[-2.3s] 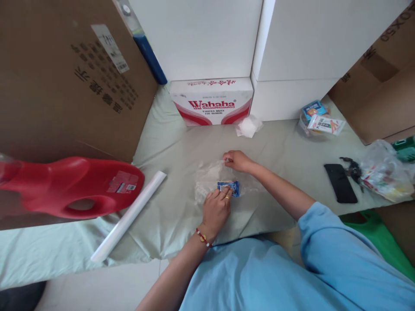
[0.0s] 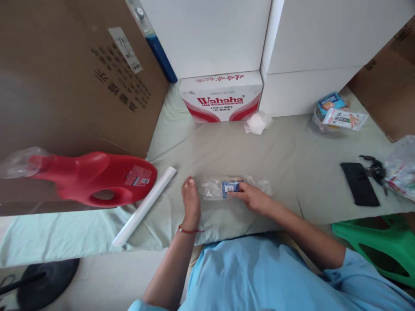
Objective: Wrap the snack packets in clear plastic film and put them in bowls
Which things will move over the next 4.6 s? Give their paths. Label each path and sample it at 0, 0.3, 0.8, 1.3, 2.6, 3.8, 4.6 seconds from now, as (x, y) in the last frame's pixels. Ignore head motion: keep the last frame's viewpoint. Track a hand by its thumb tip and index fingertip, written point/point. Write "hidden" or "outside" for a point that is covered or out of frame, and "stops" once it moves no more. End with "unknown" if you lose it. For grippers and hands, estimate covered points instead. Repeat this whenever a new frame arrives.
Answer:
blue snack packet: (231, 189) (230, 188) (235, 182) (233, 182) (235, 177) (292, 118) (290, 119)
clear plastic film sheet: (230, 187) (235, 185) (244, 181) (243, 181) (233, 176) (292, 118) (290, 119)
white plastic bowl: hidden hidden hidden hidden hidden (176, 91) (170, 128)
bunch of assorted snack packets: hidden hidden hidden hidden hidden (175, 80) (170, 117)
right hand: (237, 197)/(229, 199) (235, 196)/(229, 198) (245, 202)/(236, 199) (255, 178)/(255, 177) (237, 181)/(231, 176) (294, 118)/(294, 117) (288, 169)/(283, 169)

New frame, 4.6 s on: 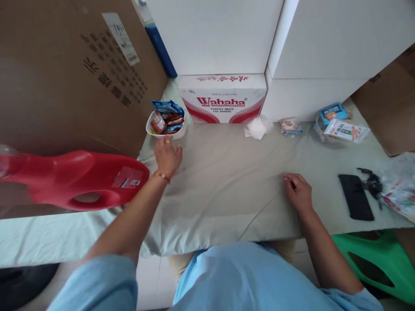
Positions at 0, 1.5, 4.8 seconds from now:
white plastic bowl: (166, 128) (247, 199) (295, 170)
bunch of assorted snack packets: (167, 117) (217, 136) (217, 136)
left hand: (179, 145)/(172, 139) (229, 182)/(235, 183) unknown
right hand: (286, 179)/(281, 178) (292, 218)/(279, 196) unknown

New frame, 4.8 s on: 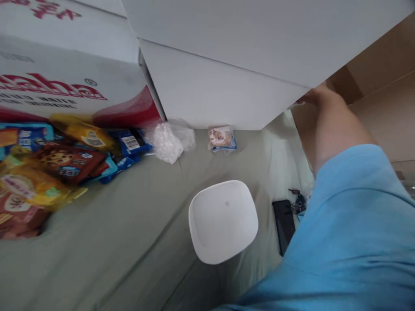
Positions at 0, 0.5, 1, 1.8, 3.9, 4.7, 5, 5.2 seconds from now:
blue snack packet: (222, 138) (222, 138) (222, 138) (222, 138) (262, 150) (256, 159) stops
clear plastic film sheet: (222, 138) (222, 138) (222, 138) (222, 138) (262, 150) (256, 159) stops
white plastic bowl: (223, 221) (223, 221) (223, 221) (223, 221) (261, 159) (260, 165) stops
white snack packet: hidden (311, 112) (261, 254) (211, 262) (259, 166) (256, 178) stops
clear plastic film sheet: hidden hidden hidden hidden hidden (181, 138) (192, 157) (204, 229)

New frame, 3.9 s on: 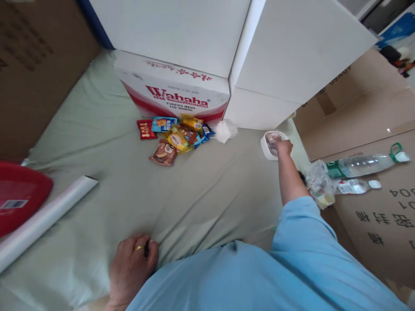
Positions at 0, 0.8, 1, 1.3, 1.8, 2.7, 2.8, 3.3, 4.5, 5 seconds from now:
clear plastic film sheet: hidden (228, 129) (236, 138) (244, 175) (221, 220) (206, 214) (204, 216) (170, 220) (184, 210) (190, 216)
left hand: (152, 240)/(152, 239) (152, 240)/(154, 240) (148, 241)/(150, 241) (158, 234)/(161, 234) (214, 221)/(213, 212) (167, 212)/(169, 215) (168, 212)/(170, 214) (130, 220)/(131, 227) (139, 224)/(152, 223) (94, 247)/(92, 236)
right hand: (277, 137)/(280, 139) (236, 133)/(238, 139) (240, 144)/(245, 148) (252, 186)/(252, 186) (234, 222)/(236, 220) (247, 192)/(246, 190) (243, 195)/(242, 191) (219, 195)/(214, 197) (194, 207)/(184, 199) (225, 212)/(220, 215)

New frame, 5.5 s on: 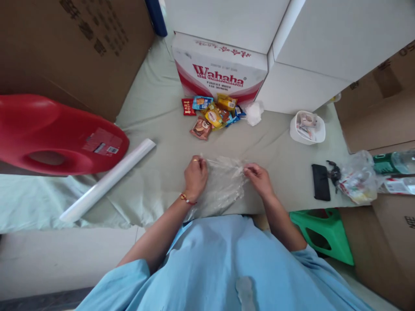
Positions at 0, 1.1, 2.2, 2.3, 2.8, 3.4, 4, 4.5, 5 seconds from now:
yellow snack packet: (214, 117) (214, 117) (217, 122) (226, 126) (211, 187) (231, 178) (225, 170) stops
clear plastic film sheet: (222, 184) (221, 178) (218, 180) (219, 180) (214, 179) (214, 179) (214, 179) (222, 173) (221, 165)
left hand: (205, 161)/(205, 162) (209, 174)/(208, 158) (204, 173)/(204, 159) (204, 173)/(205, 159) (204, 173)/(205, 159) (203, 172)/(205, 159) (197, 187)/(198, 168) (193, 191)/(196, 192) (185, 160)/(184, 155)
right hand: (244, 169)/(242, 169) (243, 199)/(237, 188) (225, 124)/(226, 126) (233, 129)/(234, 131) (233, 185)/(225, 181) (233, 181)/(230, 172) (238, 182)/(236, 167) (250, 190)/(245, 190) (254, 163)/(248, 159)

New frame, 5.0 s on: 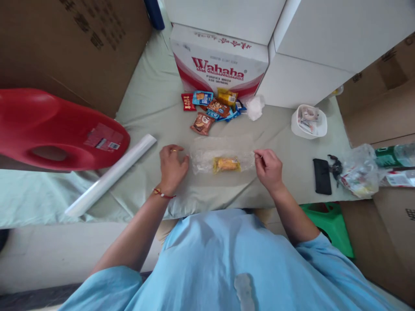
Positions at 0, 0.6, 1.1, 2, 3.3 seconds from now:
clear plastic film sheet: (222, 159) (224, 158) (219, 154) (232, 160) (240, 162)
left hand: (186, 155)/(185, 150) (213, 167)/(217, 161) (206, 160)/(191, 142) (228, 171)/(234, 170) (234, 164)/(232, 168)
right hand: (255, 156)/(249, 153) (232, 147)/(229, 148) (224, 146)/(219, 145) (234, 181)/(228, 177) (248, 164)/(251, 158)

